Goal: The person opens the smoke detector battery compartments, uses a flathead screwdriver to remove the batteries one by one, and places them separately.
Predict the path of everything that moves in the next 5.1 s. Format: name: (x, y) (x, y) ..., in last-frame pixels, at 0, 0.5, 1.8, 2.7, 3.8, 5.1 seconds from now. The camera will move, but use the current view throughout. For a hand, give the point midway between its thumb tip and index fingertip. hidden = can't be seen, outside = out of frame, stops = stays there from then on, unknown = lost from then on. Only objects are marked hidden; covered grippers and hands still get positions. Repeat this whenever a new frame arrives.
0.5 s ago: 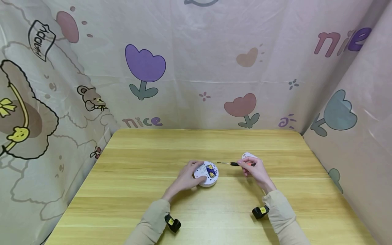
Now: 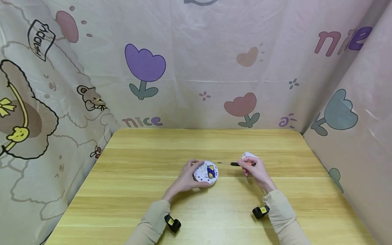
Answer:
black and orange screwdriver: (238, 164) (239, 165) (239, 167) (239, 169) (229, 169) (230, 167)
right hand: (235, 165) (236, 166) (237, 168) (236, 169) (223, 171) (225, 168)

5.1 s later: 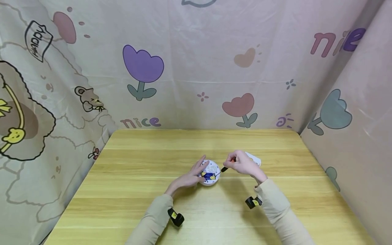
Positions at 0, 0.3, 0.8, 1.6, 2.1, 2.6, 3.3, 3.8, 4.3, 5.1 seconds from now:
black and orange screwdriver: (228, 167) (230, 167) (233, 167) (230, 167) (231, 166) (235, 165) (240, 166) (243, 172) stops
blue and gold battery: (209, 178) (209, 178) (209, 178) (208, 176) (218, 218) stops
right hand: (223, 168) (226, 168) (230, 169) (225, 167) (227, 167) (232, 164) (237, 168) (243, 176) (244, 177) (218, 215)

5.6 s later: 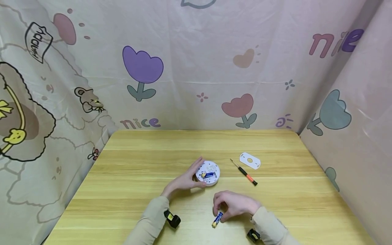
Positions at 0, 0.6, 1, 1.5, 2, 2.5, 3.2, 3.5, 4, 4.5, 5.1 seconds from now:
blue and gold battery: (217, 219) (218, 213) (225, 189) (237, 169) (247, 162) (256, 159) (243, 165) stops
right hand: (215, 222) (216, 217) (222, 194) (233, 174) (246, 167) (255, 161) (241, 169) (240, 170) (239, 170) (240, 169) (223, 173)

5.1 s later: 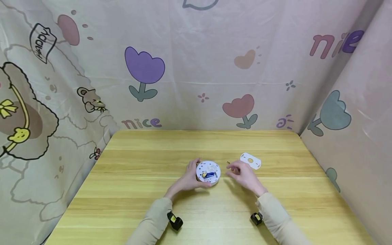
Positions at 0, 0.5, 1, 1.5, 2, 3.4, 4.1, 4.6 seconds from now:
blue and gold battery: (208, 175) (208, 175) (208, 175) (208, 175) (206, 175) (206, 174) (212, 168) (220, 164)
right hand: (223, 173) (211, 177) (207, 178) (206, 178) (203, 179) (204, 179) (209, 174) (216, 169)

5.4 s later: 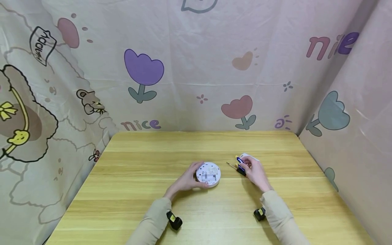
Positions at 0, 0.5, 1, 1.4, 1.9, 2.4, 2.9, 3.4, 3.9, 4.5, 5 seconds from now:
right hand: (238, 164) (244, 168) (243, 169) (244, 169) (244, 169) (239, 164) (240, 165) (255, 162) (253, 165) stops

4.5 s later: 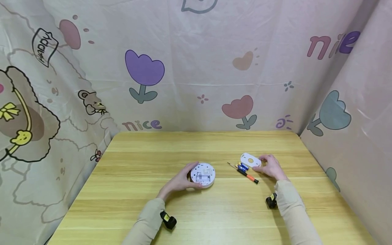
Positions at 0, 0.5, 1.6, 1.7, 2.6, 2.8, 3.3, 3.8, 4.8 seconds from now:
white oblong cover plate: (251, 161) (254, 160) (250, 158) (248, 158) (222, 165) (217, 167) (212, 170) (207, 171) (204, 172)
right hand: (254, 166) (256, 167) (252, 165) (250, 165) (225, 172) (220, 174) (215, 176) (209, 176) (206, 175)

